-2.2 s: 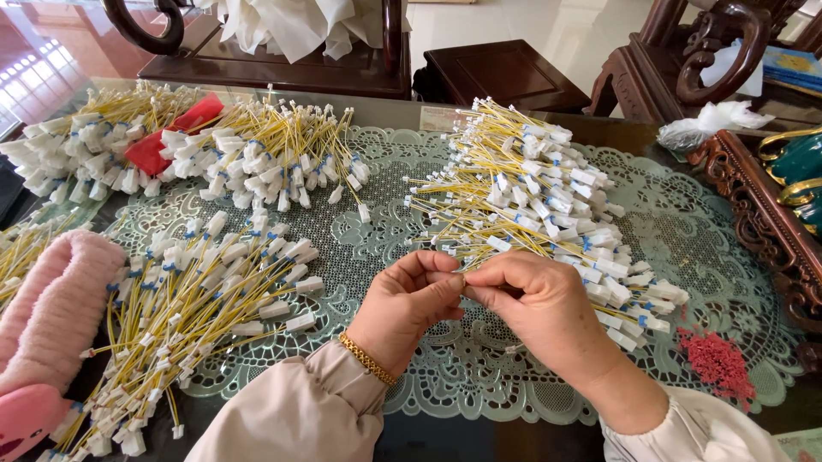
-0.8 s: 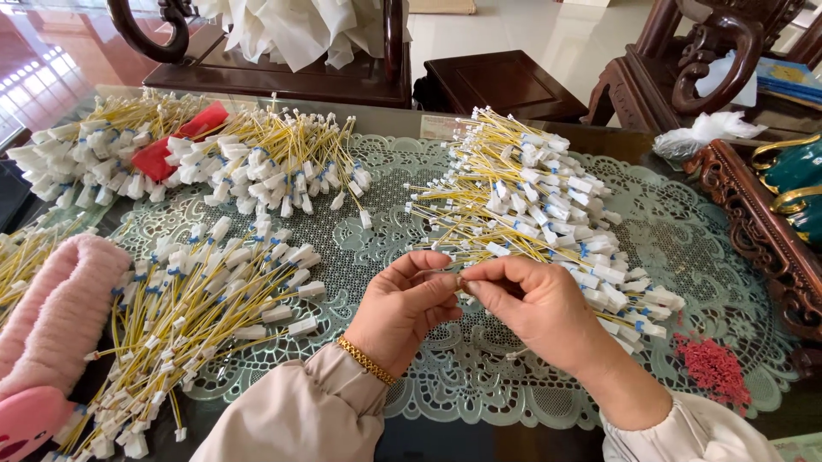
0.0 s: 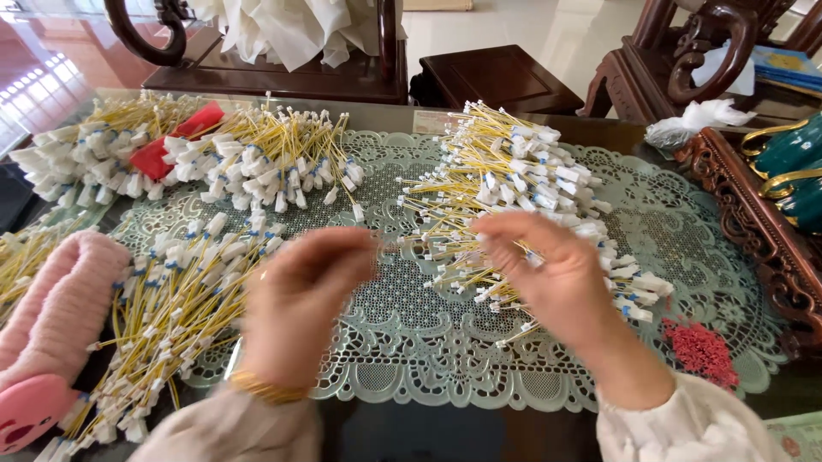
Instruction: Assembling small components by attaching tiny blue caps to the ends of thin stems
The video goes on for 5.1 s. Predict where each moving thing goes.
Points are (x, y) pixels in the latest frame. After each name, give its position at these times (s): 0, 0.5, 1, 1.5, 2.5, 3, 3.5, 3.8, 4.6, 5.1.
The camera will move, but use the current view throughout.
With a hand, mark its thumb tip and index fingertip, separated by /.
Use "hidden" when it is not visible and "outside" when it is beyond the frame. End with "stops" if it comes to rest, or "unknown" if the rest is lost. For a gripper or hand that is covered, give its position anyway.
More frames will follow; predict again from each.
yellow wire with white connectors: (385, 246) (198, 306) hidden hidden hidden hidden hidden hidden hidden hidden
yellow wire with white connectors: hidden hidden (471, 245) (480, 249) (486, 254) (460, 273) (458, 274) (454, 272) (457, 276) (460, 280)
left hand: (366, 264)/(366, 245) (184, 320)/(181, 293) (401, 252)/(396, 206) (418, 264)/(420, 238) (407, 265)/(421, 257) (411, 278)/(414, 269) (412, 278)/(415, 271) (413, 277)/(415, 271) (419, 278)/(419, 273) (424, 282)/(427, 278)
right hand: (484, 250)/(473, 234) (486, 250)/(485, 240) (496, 253)/(502, 259) (543, 232)/(540, 274) (560, 252)/(554, 237) (721, 368)/(702, 343) (673, 363)/(657, 342) (639, 358)/(646, 353) (636, 351)/(646, 359) (503, 310)/(493, 293)

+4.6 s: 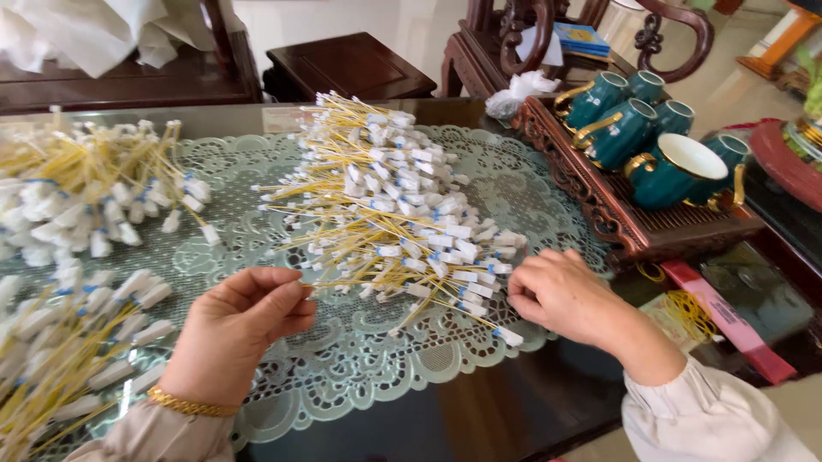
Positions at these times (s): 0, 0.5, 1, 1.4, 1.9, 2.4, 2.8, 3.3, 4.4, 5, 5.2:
yellow wire with white connectors: (340, 276) (342, 279) (317, 285) (318, 287) (311, 291) (315, 292) (313, 294) (309, 292) (310, 288) (307, 289) (302, 290)
left hand: (299, 288)/(299, 283) (304, 291)/(309, 286) (301, 292)/(306, 282) (304, 291)/(306, 284) (308, 294)/(301, 280) (308, 296)/(300, 280) (311, 301)/(302, 280) (298, 293)/(293, 274) stops
right hand: (512, 299)/(521, 304) (387, 299)/(376, 284) (317, 291)/(309, 284) (315, 291)/(307, 288) (313, 299)/(304, 292) (319, 301)/(314, 294) (315, 299)/(311, 297) (310, 301)/(305, 297) (318, 302)/(312, 293) (306, 298)/(300, 287) (304, 295)/(290, 290)

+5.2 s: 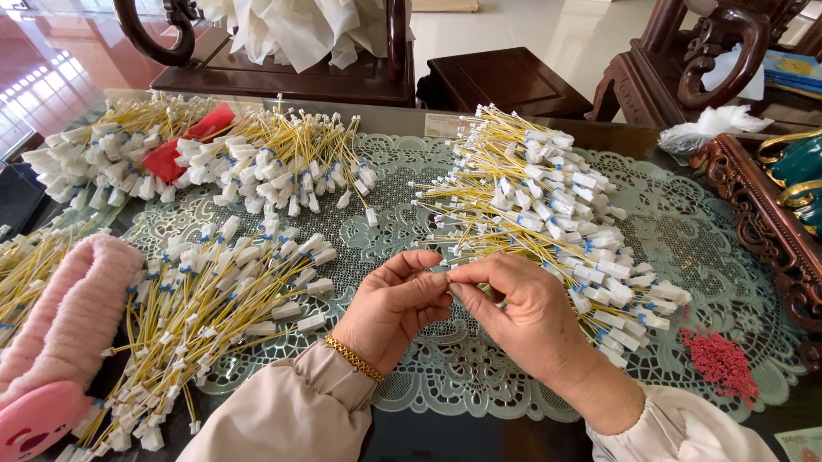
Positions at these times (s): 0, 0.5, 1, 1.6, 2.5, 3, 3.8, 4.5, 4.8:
right hand: (457, 283)/(447, 276) (458, 282)/(455, 273) (459, 284)/(452, 273) (457, 287)/(455, 278) (458, 291)/(455, 282) (457, 288)/(457, 280) (461, 295)/(458, 280) (468, 287)/(461, 286) (468, 290)/(462, 289)

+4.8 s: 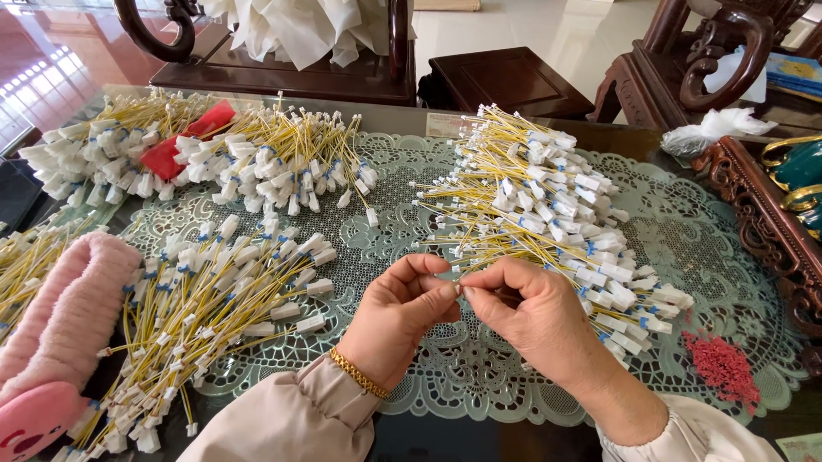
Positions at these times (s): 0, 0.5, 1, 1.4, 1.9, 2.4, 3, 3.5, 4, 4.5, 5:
yellow wire with white connectors: (460, 286) (457, 280) (367, 272) (227, 297) hidden hidden hidden hidden hidden hidden hidden
yellow wire with white connectors: hidden hidden hidden hidden hidden hidden hidden (495, 232) (493, 265) (504, 269) (470, 264)
left hand: (451, 290)/(446, 271) (446, 287)/(439, 264) (317, 282)/(316, 259) (190, 316)/(181, 289) (455, 278)/(460, 252) (453, 279)/(460, 260) (448, 280)/(456, 261) (436, 263)/(440, 241) (437, 264)/(448, 254) (434, 271)/(436, 273) (424, 263)/(420, 266)
right hand: (469, 294)/(463, 293) (465, 289)/(456, 283) (526, 254)/(521, 239) (514, 244)/(509, 233) (527, 202)/(524, 195) (505, 215)/(527, 215) (520, 211)/(531, 199) (554, 232)/(548, 225) (550, 272)/(544, 262) (565, 273)/(560, 254) (758, 430)/(739, 400)

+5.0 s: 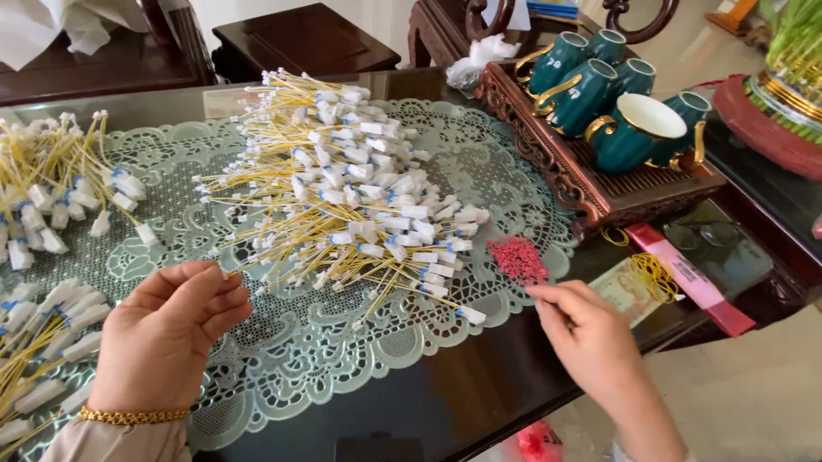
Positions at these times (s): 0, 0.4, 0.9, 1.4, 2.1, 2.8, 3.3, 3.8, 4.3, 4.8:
yellow wire with white connectors: (272, 254) (274, 255) (270, 256) (279, 261) (280, 257) (255, 274) (261, 278) (258, 285) (259, 278) (216, 282)
left hand: (213, 273)/(210, 277) (210, 273)/(212, 276) (209, 273)/(212, 273) (231, 278)/(235, 271) (245, 281)/(254, 270) (245, 281)/(241, 269) (252, 287)/(246, 268) (251, 291)/(245, 267) (244, 288)/(239, 258) (176, 316)/(161, 275)
right hand: (544, 305)/(530, 287) (536, 305)/(519, 286) (523, 302)/(514, 292) (523, 303)/(522, 308) (278, 272)/(272, 278) (254, 282)/(219, 256) (255, 287)/(224, 261) (246, 296)/(246, 292) (262, 280)/(255, 284) (246, 264)/(236, 255)

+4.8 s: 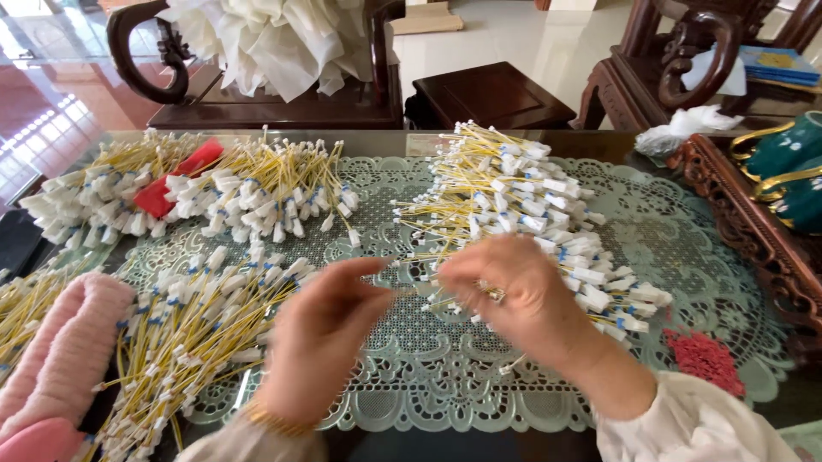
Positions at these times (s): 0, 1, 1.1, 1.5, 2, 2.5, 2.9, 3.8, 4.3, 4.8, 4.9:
yellow wire with white connectors: hidden (467, 204) (474, 221) (489, 287) (487, 288) (455, 304) (444, 295) stops
left hand: (381, 308)/(380, 273) (418, 318)/(423, 290) (427, 311)/(431, 284) (411, 290)/(421, 277) (409, 292)/(421, 284) (406, 302)/(409, 311) (394, 296)/(394, 299) stops
right hand: (447, 283)/(440, 274) (522, 214)/(520, 207) (530, 228)/(526, 219) (557, 310)/(548, 295) (551, 307)/(550, 296) (664, 300)/(656, 269) (745, 427)/(720, 394) (691, 410)/(687, 402) (713, 401)/(701, 392) (700, 406)/(693, 393) (700, 404)/(688, 391)

